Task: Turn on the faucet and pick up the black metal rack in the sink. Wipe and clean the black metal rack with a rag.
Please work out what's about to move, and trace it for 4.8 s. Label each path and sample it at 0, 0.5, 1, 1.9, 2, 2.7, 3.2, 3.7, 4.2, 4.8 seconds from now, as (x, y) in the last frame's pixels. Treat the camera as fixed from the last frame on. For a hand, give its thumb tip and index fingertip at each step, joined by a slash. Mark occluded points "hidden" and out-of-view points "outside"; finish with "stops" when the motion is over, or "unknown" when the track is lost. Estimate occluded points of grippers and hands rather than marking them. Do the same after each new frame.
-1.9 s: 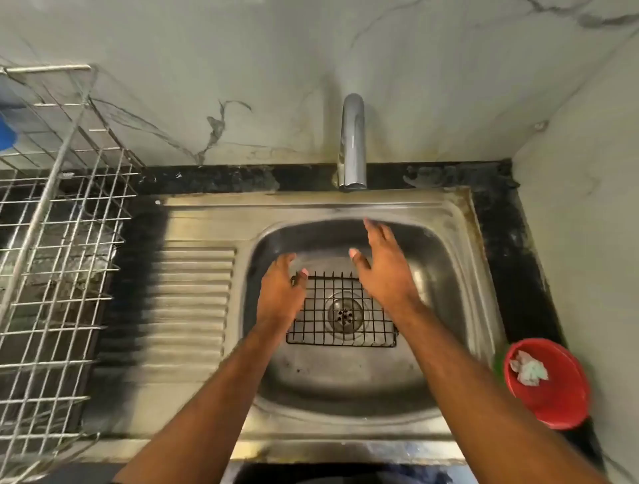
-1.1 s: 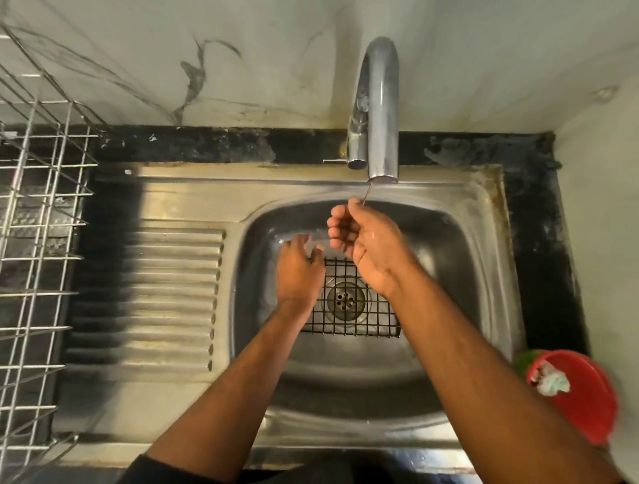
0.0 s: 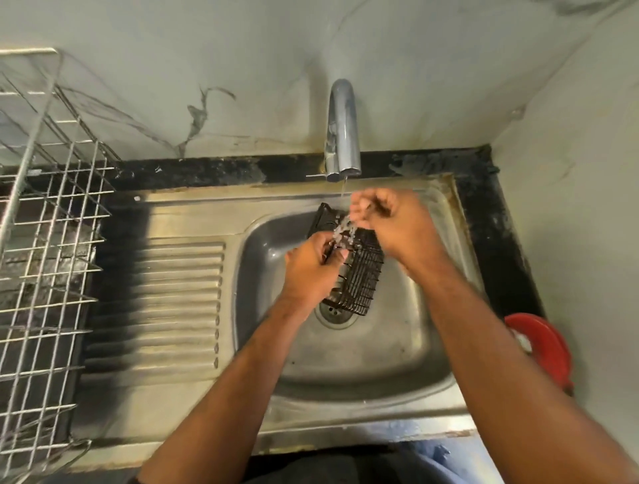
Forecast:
black wire basket rack: (348, 261) (331, 266) (348, 295) (410, 325) (410, 327) (412, 355) (400, 384) (344, 375) (335, 349) (342, 340)
small pale green rag: (522, 341) (522, 341) (522, 341) (510, 344) (502, 339) (529, 312) (382, 311) (311, 317) (373, 286) (393, 279)
left hand: (347, 248)/(343, 241) (325, 271)/(330, 252) (362, 299)/(358, 283) (437, 318)/(408, 315) (435, 318)/(409, 318) (425, 300)/(402, 338) (360, 303)/(356, 345) (287, 302)/(289, 364) (258, 301)/(272, 361) (250, 304)/(267, 365)
right hand: (360, 211)/(349, 201) (352, 230)/(338, 207) (399, 286)/(390, 286) (523, 351)/(515, 341) (517, 346)/(512, 337) (541, 328)/(550, 297) (414, 335)/(399, 306) (343, 347)/(316, 322) (393, 315)/(376, 288) (414, 305)/(391, 279)

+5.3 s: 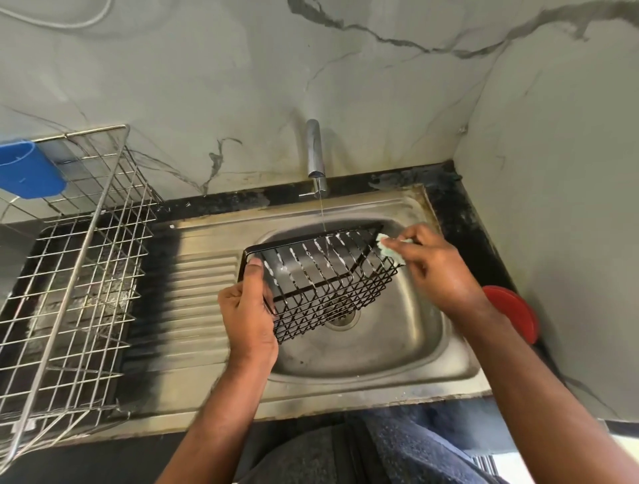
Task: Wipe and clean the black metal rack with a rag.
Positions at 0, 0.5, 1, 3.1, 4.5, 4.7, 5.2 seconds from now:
black wire basket rack: (319, 279) (324, 294) (320, 280) (322, 266) (321, 268) (322, 259) (311, 269)
small pale green rag: (390, 248) (361, 255) (366, 224) (374, 232) (345, 294) (365, 270) (389, 246)
left hand: (257, 261)/(270, 304) (266, 261)/(283, 290) (257, 272)/(269, 287) (259, 273)/(266, 289) (251, 283)/(267, 281) (253, 282)/(265, 281) (243, 270)/(262, 284)
right hand: (403, 255)/(382, 237) (378, 265)/(363, 238) (378, 238)/(365, 221) (400, 240)/(373, 230) (358, 319)/(348, 301) (380, 275)/(368, 264) (403, 250)/(396, 230)

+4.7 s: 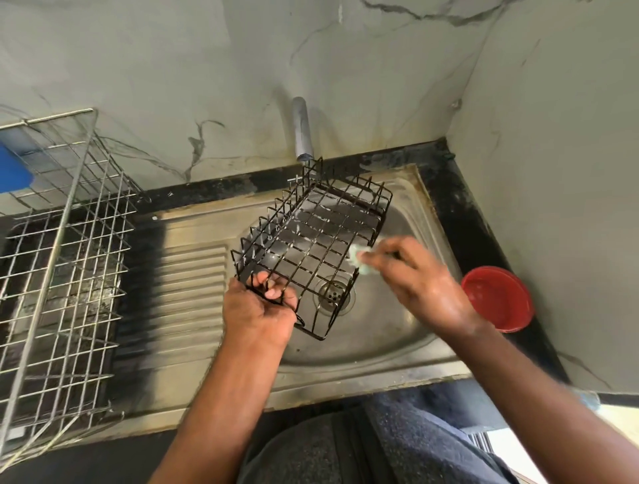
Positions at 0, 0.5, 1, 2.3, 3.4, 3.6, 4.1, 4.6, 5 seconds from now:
black wire basket rack: (313, 247) (302, 259) (332, 297) (343, 273) (309, 262) (309, 259) (311, 267) (294, 260) (289, 248)
small pale green rag: (359, 257) (383, 232) (358, 227) (363, 251) (324, 253) (329, 227) (335, 219) (318, 275) (307, 281)
left hand: (242, 275)/(255, 274) (231, 263)/(252, 277) (324, 262)/(299, 316) (323, 232)/(326, 217) (287, 213)/(293, 248) (285, 219)/(294, 247) (281, 231)/(292, 253) (251, 233)/(269, 247) (246, 241)/(257, 250)
right hand: (375, 262)/(362, 251) (398, 235)/(391, 214) (381, 230)/(365, 202) (373, 241)/(363, 244) (342, 255)/(326, 242) (349, 226)/(333, 211) (358, 225)/(341, 204) (343, 289)/(325, 269) (331, 291)/(312, 276)

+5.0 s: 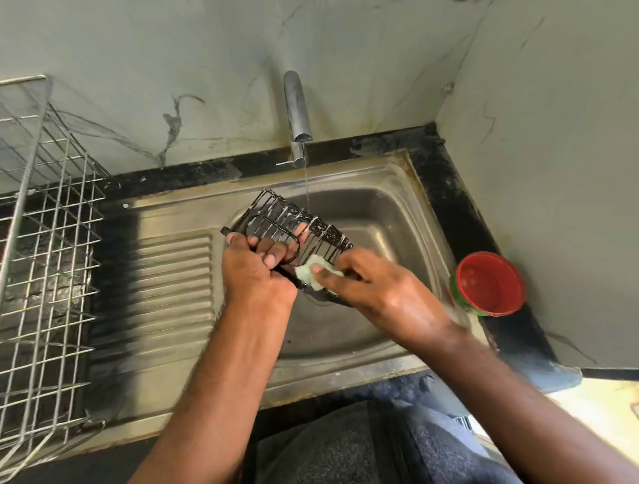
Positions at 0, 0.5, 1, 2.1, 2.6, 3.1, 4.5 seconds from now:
black wire basket rack: (290, 237) (319, 242) (331, 234) (324, 224) (304, 233) (307, 242) (320, 245)
small pale green rag: (313, 271) (325, 264) (329, 243) (415, 198) (383, 201) (366, 237) (382, 220)
left hand: (241, 229)/(257, 240) (246, 240)/(252, 249) (248, 244)/(254, 254) (261, 239)/(296, 225) (333, 241)/(348, 230) (324, 244)/(352, 239) (278, 267)/(287, 273)
right hand: (339, 282)/(318, 266) (343, 275)/(333, 257) (342, 249)/(333, 236) (411, 206)/(402, 199) (396, 212)/(390, 196) (397, 251)/(363, 231) (400, 232)/(378, 210)

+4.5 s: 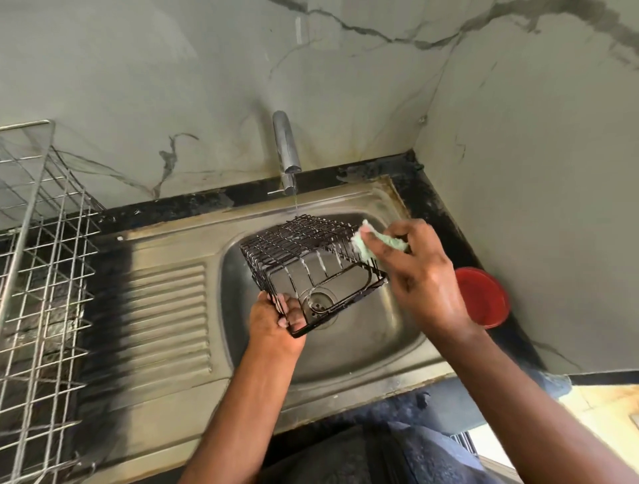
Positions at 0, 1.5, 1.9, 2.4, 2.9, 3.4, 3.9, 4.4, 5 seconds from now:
black wire basket rack: (313, 267) (356, 282) (327, 266) (327, 265) (326, 252) (338, 260) (313, 242) stops
small pale green rag: (369, 242) (357, 236) (387, 259) (392, 252) (391, 240) (409, 226) (381, 252) (373, 225) (387, 230)
left hand: (273, 291)/(281, 296) (294, 265)/(306, 287) (283, 278)/(288, 293) (299, 284)/(303, 284) (260, 273)/(335, 261) (310, 260)/(334, 252) (264, 257)/(297, 245) (266, 260)/(304, 244) (242, 265)/(282, 247)
right hand: (386, 252)/(365, 232) (377, 242)/(342, 225) (403, 262)/(378, 244) (392, 265)/(380, 255) (387, 251)/(378, 243) (415, 234)/(414, 223) (397, 254)/(380, 236) (391, 234)/(375, 217) (400, 239)/(389, 227)

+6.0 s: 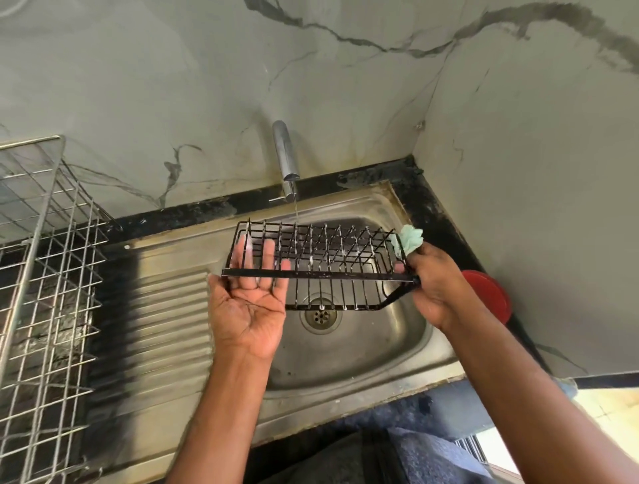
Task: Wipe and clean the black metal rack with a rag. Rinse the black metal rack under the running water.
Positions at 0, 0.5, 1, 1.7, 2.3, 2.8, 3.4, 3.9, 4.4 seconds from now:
black wire basket rack: (319, 265) (321, 279) (307, 271) (329, 255) (366, 272) (374, 281) (314, 279) (324, 284) (323, 275)
small pale green rag: (407, 240) (381, 237) (381, 245) (361, 239) (474, 285) (468, 284) (461, 283) stops
left hand: (214, 276)/(247, 244) (334, 284)/(342, 273) (325, 283)/(339, 272) (309, 298)/(312, 275) (343, 291)/(351, 289) (351, 295)/(363, 294) (293, 283)/(304, 282) (296, 275)/(310, 276) (282, 251)/(289, 253)
right hand: (403, 261)/(391, 240) (397, 240)/(390, 237) (401, 240)/(382, 230) (391, 232)/(373, 224) (491, 288)/(489, 274) (450, 273)/(446, 274) (290, 201)/(282, 215) (287, 199)/(286, 206) (277, 195)/(285, 213)

